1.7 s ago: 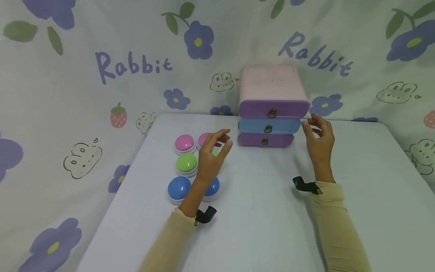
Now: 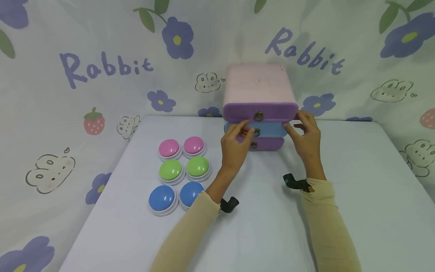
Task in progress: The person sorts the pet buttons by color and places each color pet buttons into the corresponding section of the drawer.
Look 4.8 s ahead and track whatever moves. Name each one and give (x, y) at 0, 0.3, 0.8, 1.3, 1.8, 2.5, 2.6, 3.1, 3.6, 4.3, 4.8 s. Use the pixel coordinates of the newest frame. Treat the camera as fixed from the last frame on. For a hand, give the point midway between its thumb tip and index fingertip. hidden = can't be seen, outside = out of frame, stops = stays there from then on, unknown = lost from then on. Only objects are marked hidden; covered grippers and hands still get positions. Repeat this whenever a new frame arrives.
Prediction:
purple drawer with ring pull: (260, 113) (260, 113) (261, 112) (260, 113) (261, 117) (261, 123) (261, 124) (261, 127) (261, 130) (261, 133) (262, 135)
left hand: (245, 125) (252, 123) (253, 122) (251, 124) (251, 128) (251, 138) (251, 139) (250, 146) (250, 151) (251, 157) (252, 161)

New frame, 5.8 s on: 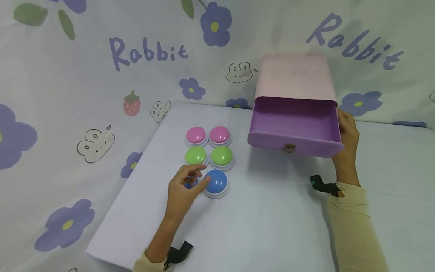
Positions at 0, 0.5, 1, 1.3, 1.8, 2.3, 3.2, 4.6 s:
blue pet button: (191, 181) (191, 181) (186, 183) (185, 182) (183, 179) (183, 171) (205, 142) (256, 113)
left hand: (200, 175) (172, 181) (176, 185) (175, 184) (172, 181) (172, 172) (193, 142) (245, 110)

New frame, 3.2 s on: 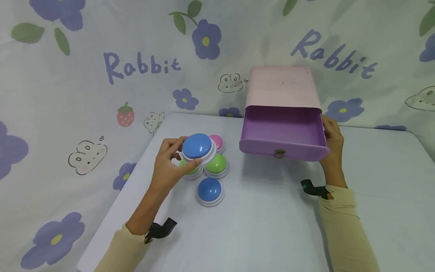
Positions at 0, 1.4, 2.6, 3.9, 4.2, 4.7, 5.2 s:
blue pet button: (198, 149) (246, 120) (269, 135) stops
left hand: (186, 149) (235, 118) (251, 118) (204, 169) (202, 178) (203, 187) (203, 190)

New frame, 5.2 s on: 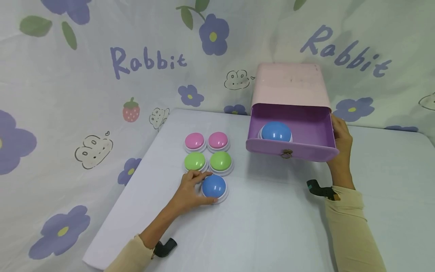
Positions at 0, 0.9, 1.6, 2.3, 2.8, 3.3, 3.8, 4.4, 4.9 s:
blue pet button: (214, 188) (210, 180) (213, 153) (233, 130) (263, 119) (290, 120) (311, 122) (317, 131) (317, 131)
left hand: (207, 188) (202, 181) (203, 152) (224, 129) (253, 117) (280, 118) (302, 120) (309, 118) (287, 123)

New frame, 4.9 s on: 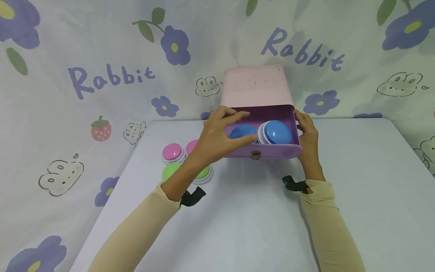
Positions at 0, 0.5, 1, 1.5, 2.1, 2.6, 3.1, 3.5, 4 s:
purple drawer with ring pull: (260, 136) (260, 136) (260, 136) (260, 136) (258, 136) (258, 135) (258, 135) (258, 131) (257, 126)
left hand: (245, 126) (219, 138) (223, 167) (240, 167) (247, 161) (246, 159) (246, 157) (245, 148) (246, 137)

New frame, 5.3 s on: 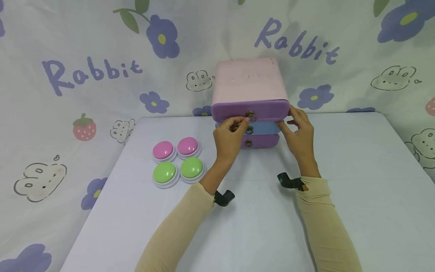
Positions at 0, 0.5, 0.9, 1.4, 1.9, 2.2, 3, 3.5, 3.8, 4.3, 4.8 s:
light blue drawer with ring pull: (250, 128) (250, 128) (250, 128) (250, 128) (247, 126) (247, 127) (247, 127) (247, 130) (247, 132) (247, 137) (246, 141)
left hand: (240, 119) (241, 116) (239, 118) (235, 135) (241, 135) (240, 136) (239, 136) (237, 141) (237, 145) (237, 155) (236, 165)

